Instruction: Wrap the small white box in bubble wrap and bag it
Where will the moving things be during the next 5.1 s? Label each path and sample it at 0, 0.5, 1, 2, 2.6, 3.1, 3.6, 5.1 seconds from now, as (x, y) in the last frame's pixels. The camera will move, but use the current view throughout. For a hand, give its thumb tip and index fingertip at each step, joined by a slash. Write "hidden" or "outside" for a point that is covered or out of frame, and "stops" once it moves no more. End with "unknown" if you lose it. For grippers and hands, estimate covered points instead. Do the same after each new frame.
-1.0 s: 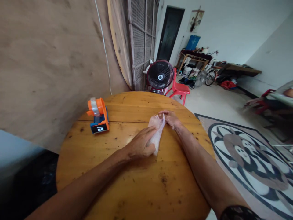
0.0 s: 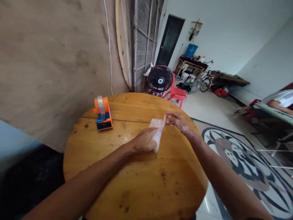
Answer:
left hand: (154, 142)/(160, 135) (154, 143)/(161, 127) (154, 143)/(161, 131) (154, 143)/(161, 132) (154, 143)/(161, 133) (154, 143)/(161, 133) (154, 143)/(161, 133) (155, 142)/(159, 137)
right hand: (168, 118)/(166, 116) (162, 130)/(158, 127) (160, 129)/(157, 128) (160, 117)/(160, 113) (160, 116)/(160, 113) (162, 114)/(161, 112) (162, 122)/(161, 117) (157, 119)/(159, 124)

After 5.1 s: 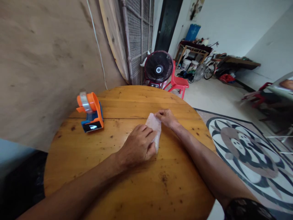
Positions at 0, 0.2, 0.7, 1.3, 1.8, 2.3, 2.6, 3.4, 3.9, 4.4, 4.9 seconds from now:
small white box in bubble wrap: (154, 130) (154, 130) (152, 128) (151, 134) (148, 140) (145, 144) (140, 145) (145, 145) (147, 144) (145, 142) (144, 141)
left hand: (153, 143)/(157, 136) (153, 143)/(157, 137) (152, 142)/(156, 138) (150, 142)/(147, 131) (150, 141)/(147, 127) (149, 146)/(150, 129) (138, 156)/(150, 133) (143, 151)/(152, 135) (145, 140)/(145, 142) (145, 142)/(147, 140) (145, 143)/(148, 141)
right hand: (155, 114)/(158, 119) (155, 114)/(159, 119) (153, 112)/(156, 114) (153, 121)/(157, 127) (150, 136)/(153, 141) (148, 145)/(146, 144) (146, 151)/(142, 149) (153, 153)/(146, 147) (146, 153)/(149, 133) (148, 147)/(150, 122) (148, 145)/(153, 119)

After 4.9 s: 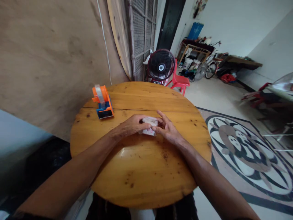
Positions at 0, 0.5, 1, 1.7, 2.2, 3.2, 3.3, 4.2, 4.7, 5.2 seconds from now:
left hand: (151, 126)/(153, 126) (152, 125)/(154, 122) (152, 126)/(153, 123) (153, 127)/(155, 121) (153, 128)/(156, 122) (154, 128)/(155, 121) (153, 128)/(155, 120) (154, 128)/(156, 121) (154, 130)/(158, 124) (154, 129)/(154, 127)
right hand: (153, 127)/(157, 109) (152, 127)/(157, 110) (157, 122)/(158, 111) (155, 122)/(155, 115) (159, 117)/(158, 116) (160, 117)/(159, 119) (161, 119)/(160, 118) (159, 119)/(158, 120) (156, 119)/(154, 120) (154, 125)/(150, 126)

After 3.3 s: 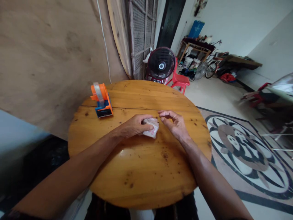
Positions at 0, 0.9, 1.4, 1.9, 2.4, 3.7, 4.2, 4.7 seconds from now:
left hand: (154, 127)/(155, 120) (154, 128)/(157, 121) (155, 129)/(158, 123) (154, 128)/(155, 127) (149, 130)/(155, 124) (149, 125)/(152, 119) (148, 121)/(151, 116) (144, 120)/(145, 120)
right hand: (162, 118)/(161, 117) (159, 119)/(158, 119) (156, 119)/(155, 119) (154, 125)/(151, 125) (152, 126)/(148, 127) (159, 125)/(158, 114) (151, 130)/(152, 118) (152, 130)/(153, 116)

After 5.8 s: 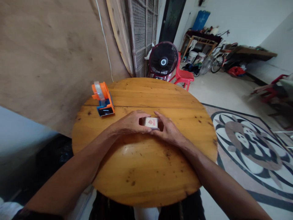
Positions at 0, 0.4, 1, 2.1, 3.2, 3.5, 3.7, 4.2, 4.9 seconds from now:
left hand: (151, 131)/(153, 120) (150, 130)/(153, 121) (149, 130)/(148, 125) (149, 119)/(152, 121) (149, 120)/(151, 119) (149, 119)/(151, 121) (150, 118)/(151, 121) (150, 117)/(151, 121) (144, 134)/(146, 121)

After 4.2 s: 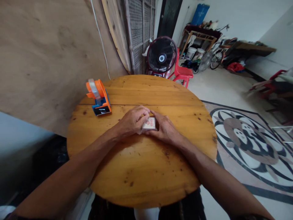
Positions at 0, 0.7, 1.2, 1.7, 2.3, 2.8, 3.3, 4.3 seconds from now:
left hand: (148, 116)/(148, 120) (142, 133)/(144, 119) (146, 130)/(149, 123) (143, 130)/(144, 124) (144, 120)/(146, 118) (146, 119)/(143, 123) (142, 113)/(143, 117) (143, 121)/(146, 119)
right hand: (146, 132)/(148, 111) (149, 132)/(152, 108) (150, 132)/(151, 110) (156, 132)/(154, 111) (151, 134)/(152, 113) (151, 131)/(151, 112) (161, 115)/(157, 112) (150, 124)/(150, 119)

